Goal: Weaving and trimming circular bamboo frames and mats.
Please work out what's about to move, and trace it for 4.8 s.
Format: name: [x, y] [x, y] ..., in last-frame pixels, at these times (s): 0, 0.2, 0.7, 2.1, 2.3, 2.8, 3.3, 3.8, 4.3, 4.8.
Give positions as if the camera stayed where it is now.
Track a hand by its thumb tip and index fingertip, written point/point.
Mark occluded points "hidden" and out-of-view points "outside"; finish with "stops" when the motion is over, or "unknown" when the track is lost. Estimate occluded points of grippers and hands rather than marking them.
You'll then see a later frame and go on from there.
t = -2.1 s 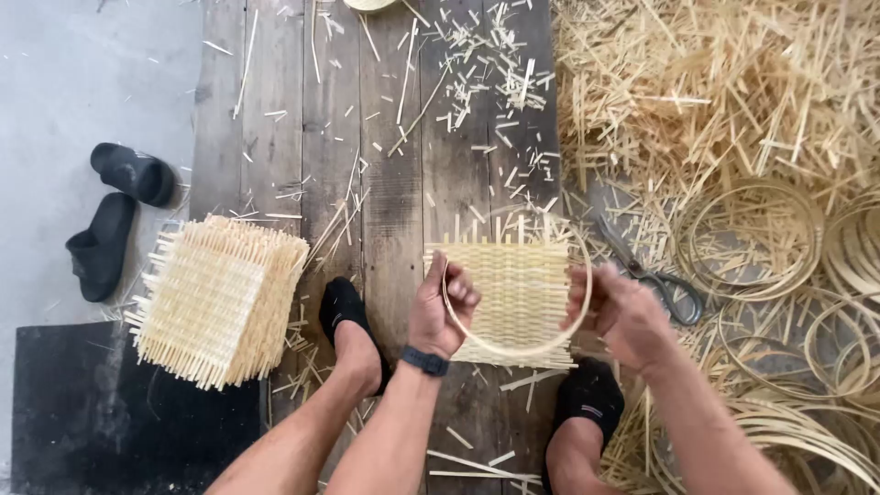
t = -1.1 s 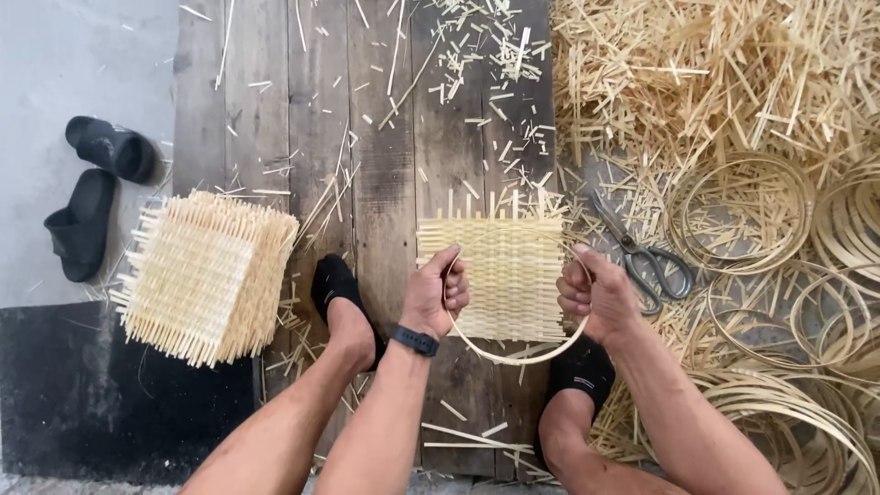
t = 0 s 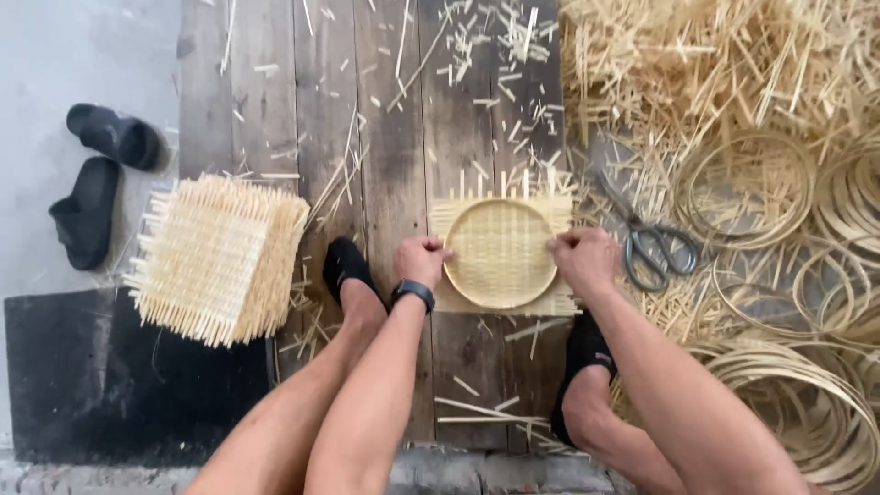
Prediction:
bamboo hoop: [500, 253] [499, 254] [500, 254] [512, 262] [513, 262] [511, 252] [503, 258] [508, 270] [522, 221] [539, 242]
woven bamboo mat: [500, 253] [500, 253] [500, 253] [510, 262] [510, 260] [508, 247] [498, 246] [507, 261] [547, 218] [569, 218]
round wooden mold: hidden hidden hidden hidden hidden hidden hidden hidden [520, 215] [543, 242]
left hand: [449, 253]/[441, 247] [449, 251]/[440, 247] [451, 250]/[441, 245] [496, 208]/[497, 199] [495, 206]/[498, 196] [493, 201]/[493, 192] [488, 207]/[489, 210] [484, 207]/[476, 217] [524, 273]/[546, 254] [543, 290]/[568, 220]
right hand: [552, 245]/[558, 244] [548, 243]/[557, 241] [548, 246]/[559, 241] [505, 304]/[510, 290] [502, 308]/[505, 321] [505, 307]/[506, 319] [498, 208]/[499, 190] [539, 185]/[533, 190] [692, 254]/[691, 263] [658, 267]/[676, 238]

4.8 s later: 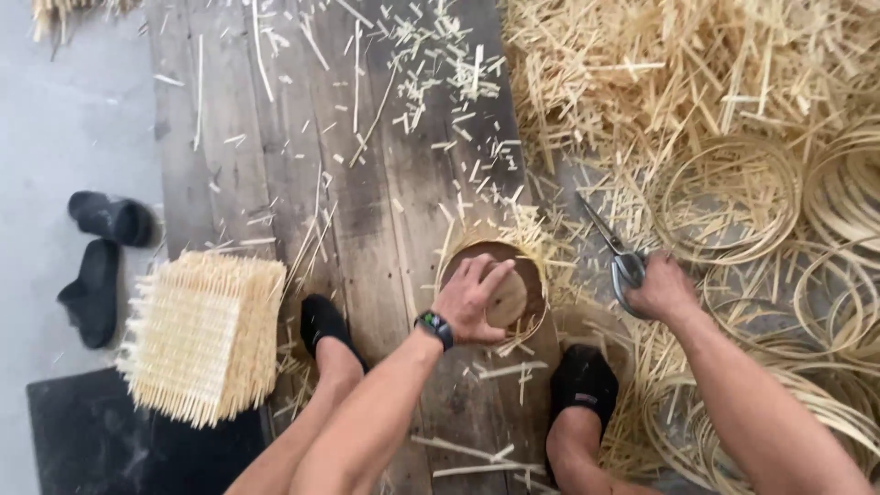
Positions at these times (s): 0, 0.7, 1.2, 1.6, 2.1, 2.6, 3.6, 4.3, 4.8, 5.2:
bamboo hoop: [492, 292] [475, 284] [478, 294] [475, 287] [476, 288] [479, 285] [478, 296] [477, 293] [467, 288] [467, 288]
round wooden mold: [496, 292] [479, 282] [482, 293] [479, 285] [479, 288] [481, 285] [481, 297] [478, 293] [468, 286] [468, 287]
large metal scissors: [622, 258] [560, 319] [565, 293] [571, 269] [557, 262] [549, 259] [553, 268] [565, 260] stops
left hand: [503, 340]/[517, 268] [508, 302]/[465, 244] [508, 315]/[475, 253] [496, 320]/[477, 251] [500, 320]/[491, 259] [504, 312]/[480, 254] [495, 339]/[492, 264] [487, 329]/[489, 265] [494, 307]/[444, 256] [498, 310]/[453, 252]
right hand: [636, 297]/[654, 263] [534, 316]/[549, 330] [568, 317]/[604, 295] [590, 283]/[615, 273] [572, 267]/[591, 250] [552, 274]/[583, 247] [576, 275]/[592, 261] [576, 277]/[599, 252] [577, 281]/[603, 261] [589, 271]/[607, 267]

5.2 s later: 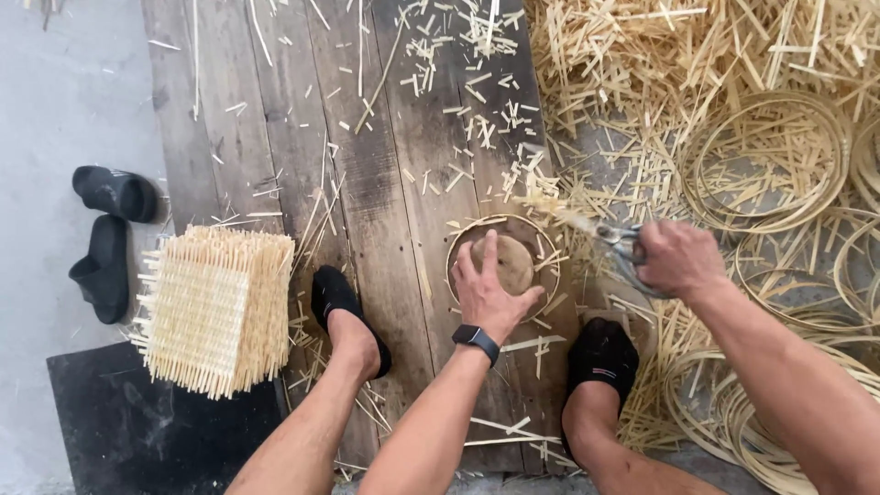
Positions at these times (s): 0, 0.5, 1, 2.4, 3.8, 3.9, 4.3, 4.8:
bamboo hoop: [503, 269] [502, 274] [506, 277] [522, 293] [520, 290] [519, 295] [527, 283] [483, 292]
woven bamboo mat: hidden hidden hidden hidden hidden hidden [522, 277] [484, 292]
round wooden mold: [505, 268] [504, 272] [509, 275] [522, 295] [520, 286] [519, 290] [540, 290] [595, 288]
large metal scissors: [609, 239] [600, 251] [582, 249] [655, 240] stops
left hand: [536, 293]/[489, 231] [530, 306]/[505, 237] [529, 306]/[516, 238] [518, 238]/[511, 233] [492, 316]/[498, 315] [486, 317]/[490, 314] [501, 298]/[500, 270] [428, 275]/[448, 289]
right hand: [634, 250]/[654, 246] [627, 260]/[633, 258] [610, 264]/[630, 245] [570, 273]/[574, 267] [564, 317]/[565, 317] [566, 316]/[567, 314] [519, 319]/[573, 257] [605, 311]/[607, 266]

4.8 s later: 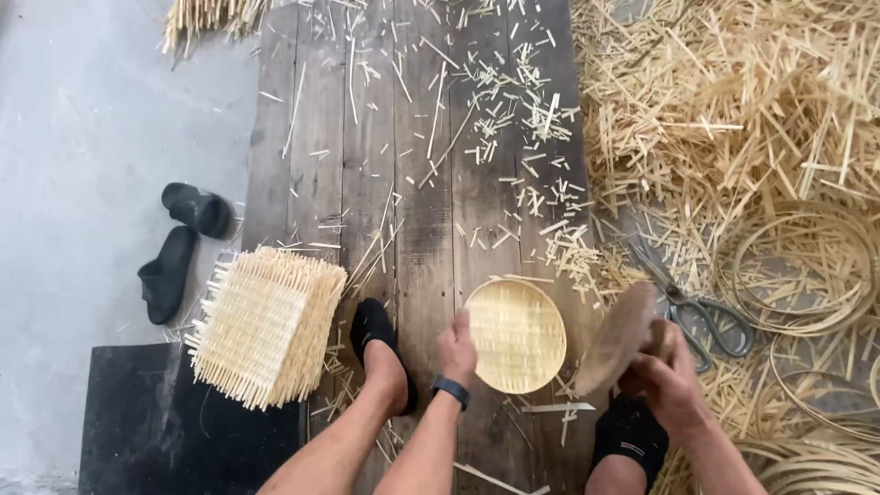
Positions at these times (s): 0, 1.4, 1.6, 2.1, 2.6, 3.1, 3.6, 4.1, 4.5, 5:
bamboo hoop: [513, 336] [304, 56] stops
woven bamboo mat: [514, 336] [309, 52] stops
round wooden mold: [622, 341] [540, 315] [536, 312] [532, 311] hidden hidden hidden hidden hidden hidden
woven bamboo mat: [252, 329] [252, 329] [260, 315] [263, 208] [529, 318] [528, 317] [518, 320] stops
bamboo hoop: hidden hidden hidden hidden hidden hidden [848, 260] [571, 368] [565, 418] [539, 360]
left hand: [465, 311]/[479, 329] [342, 305]/[284, 272] [302, 325]/[280, 311] [306, 238]/[302, 241] [486, 325]/[469, 310] [479, 327]/[465, 310] [444, 298]/[419, 278] [520, 293]/[534, 303] [518, 283]/[517, 344] [473, 292]/[487, 314]
right hand: [630, 363]/[633, 324] [590, 345]/[588, 342] [589, 350]/[584, 355] [600, 343]/[594, 349] [579, 331]/[587, 317] [642, 310]/[647, 304] [779, 315]/[771, 318] [606, 370]/[594, 338] [537, 359]/[525, 337] [565, 302]/[560, 295]

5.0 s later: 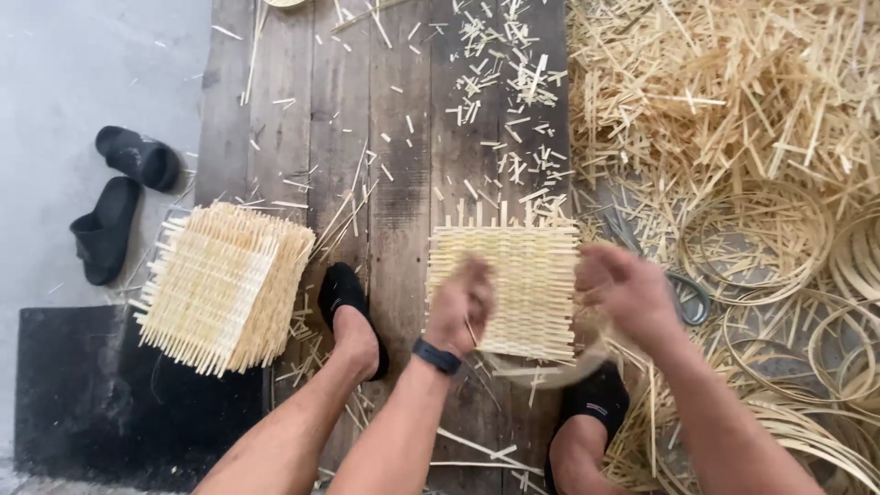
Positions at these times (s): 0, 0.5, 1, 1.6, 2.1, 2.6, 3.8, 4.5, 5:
woven bamboo mat: [503, 287] [503, 287] [503, 287] [503, 287] [503, 287] [503, 287] [529, 286] [524, 287] [521, 272]
bamboo hoop: [536, 323] [542, 333] [523, 284] [519, 282] [521, 287] [521, 288] [531, 293] [527, 294] [527, 288]
left hand: [471, 254]/[483, 277] [482, 253]/[471, 277] [449, 254]/[455, 256] [466, 274]/[461, 268] [468, 280]/[465, 274] [467, 284]/[461, 277] [515, 239]/[518, 236] [513, 238]/[510, 237] [512, 228]/[506, 240]
right hand: [569, 266]/[560, 260] [591, 274]/[584, 303] [594, 276]/[596, 264] [574, 275]/[580, 271] [572, 276]/[578, 274] [573, 278]/[581, 275] [520, 336]/[521, 353] [510, 343]/[517, 349] [533, 236]/[527, 232]

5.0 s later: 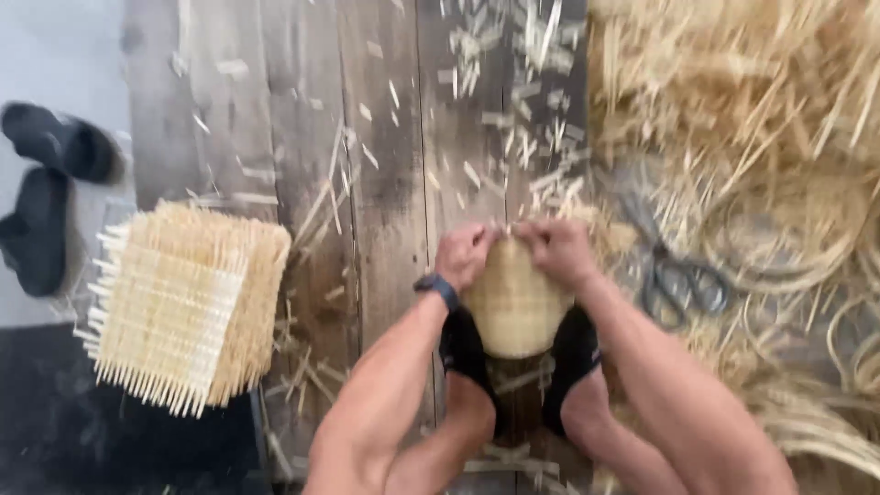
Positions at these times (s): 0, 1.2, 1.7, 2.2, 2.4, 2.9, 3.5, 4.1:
round wooden mold: hidden [532, 285] [522, 281] [535, 288] [540, 288] [544, 294] [537, 297] [543, 305]
large metal scissors: [667, 264] [659, 253] [668, 348] [618, 293] [628, 287] [611, 275] [613, 271] [617, 276]
woven bamboo mat: [517, 296] [535, 280] [526, 276] hidden hidden hidden hidden hidden
bamboo hoop: [517, 294] [530, 287] [520, 282] [534, 289] [538, 289] [542, 296] [536, 297] [542, 305]
left hand: [495, 226]/[489, 239] [549, 340]/[559, 261] [560, 290]/[527, 241] [581, 297]/[507, 259] [579, 299]/[514, 255] [576, 317]/[521, 258] [556, 351]/[552, 259] [554, 343]/[552, 265]
right hand: [521, 237]/[513, 232] [665, 291]/[696, 260] [647, 346]/[664, 349] [626, 319]/[659, 316] [626, 307]/[655, 298] [616, 291]/[653, 269] [624, 286]/[656, 279] [631, 290]/[662, 283]

